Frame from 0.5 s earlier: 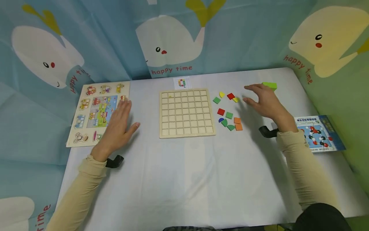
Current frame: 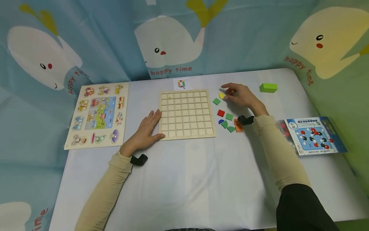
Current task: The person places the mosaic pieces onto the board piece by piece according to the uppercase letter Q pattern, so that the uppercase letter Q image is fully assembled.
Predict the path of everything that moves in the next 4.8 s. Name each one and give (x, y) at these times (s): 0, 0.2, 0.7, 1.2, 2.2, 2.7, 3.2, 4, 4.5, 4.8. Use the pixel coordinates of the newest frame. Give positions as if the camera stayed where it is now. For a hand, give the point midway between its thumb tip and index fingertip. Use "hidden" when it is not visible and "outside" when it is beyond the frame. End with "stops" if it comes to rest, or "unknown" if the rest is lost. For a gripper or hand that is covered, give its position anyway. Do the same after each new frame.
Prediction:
yellow quarter-circle mosaic piece: (221, 96) (221, 96) (220, 96) (219, 94) (195, 94) (187, 97) (180, 98) (177, 99) stops
right hand: (231, 93) (230, 94) (228, 96) (229, 94) (205, 95) (196, 98) (189, 99) (187, 100) stops

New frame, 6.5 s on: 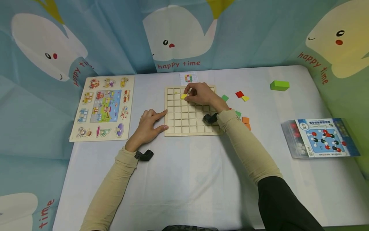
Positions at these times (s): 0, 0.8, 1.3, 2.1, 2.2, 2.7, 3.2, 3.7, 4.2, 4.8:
right hand: (193, 97) (193, 96) (192, 96) (193, 93) (194, 93) (192, 96) (192, 96) (193, 96) (222, 90) (247, 94)

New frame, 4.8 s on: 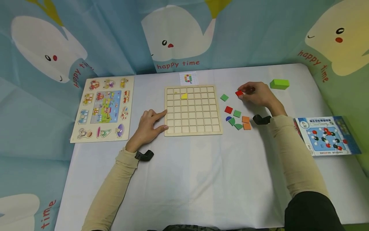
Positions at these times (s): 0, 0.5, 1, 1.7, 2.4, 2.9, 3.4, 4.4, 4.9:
red square mosaic piece: (239, 93) (240, 95) (235, 95) (235, 96) (234, 94) (229, 92) (218, 92) (193, 94) (190, 95)
right hand: (247, 93) (247, 95) (245, 96) (244, 97) (243, 94) (238, 92) (226, 92) (202, 93) (199, 94)

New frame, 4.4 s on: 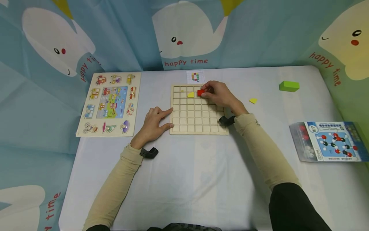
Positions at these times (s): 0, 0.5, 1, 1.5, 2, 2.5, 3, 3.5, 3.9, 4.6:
right hand: (210, 92) (206, 93) (206, 94) (207, 95) (207, 95) (213, 93) (247, 96) (261, 101) (261, 102) (264, 97)

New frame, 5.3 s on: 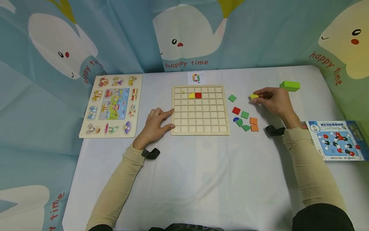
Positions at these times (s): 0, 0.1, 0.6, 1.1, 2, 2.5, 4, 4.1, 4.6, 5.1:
yellow quarter-circle mosaic piece: (254, 96) (253, 96) (241, 92) (226, 91) (212, 92) (207, 94) (204, 95) stops
right hand: (261, 98) (261, 97) (248, 93) (234, 91) (219, 93) (215, 94) (213, 97) (213, 96) (218, 94) (240, 94)

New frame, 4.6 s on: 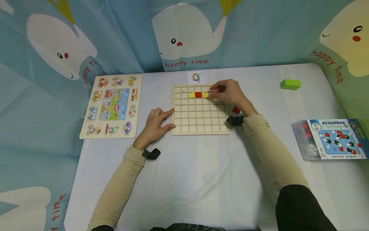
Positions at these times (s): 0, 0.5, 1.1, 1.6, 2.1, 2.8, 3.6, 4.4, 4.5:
green square mosaic piece: (232, 98) (232, 98) (232, 97) (232, 98) (231, 95) (221, 97) (207, 100) stops
right hand: (218, 94) (241, 93) (241, 97) (241, 99) (241, 97) (230, 96) (216, 100) stops

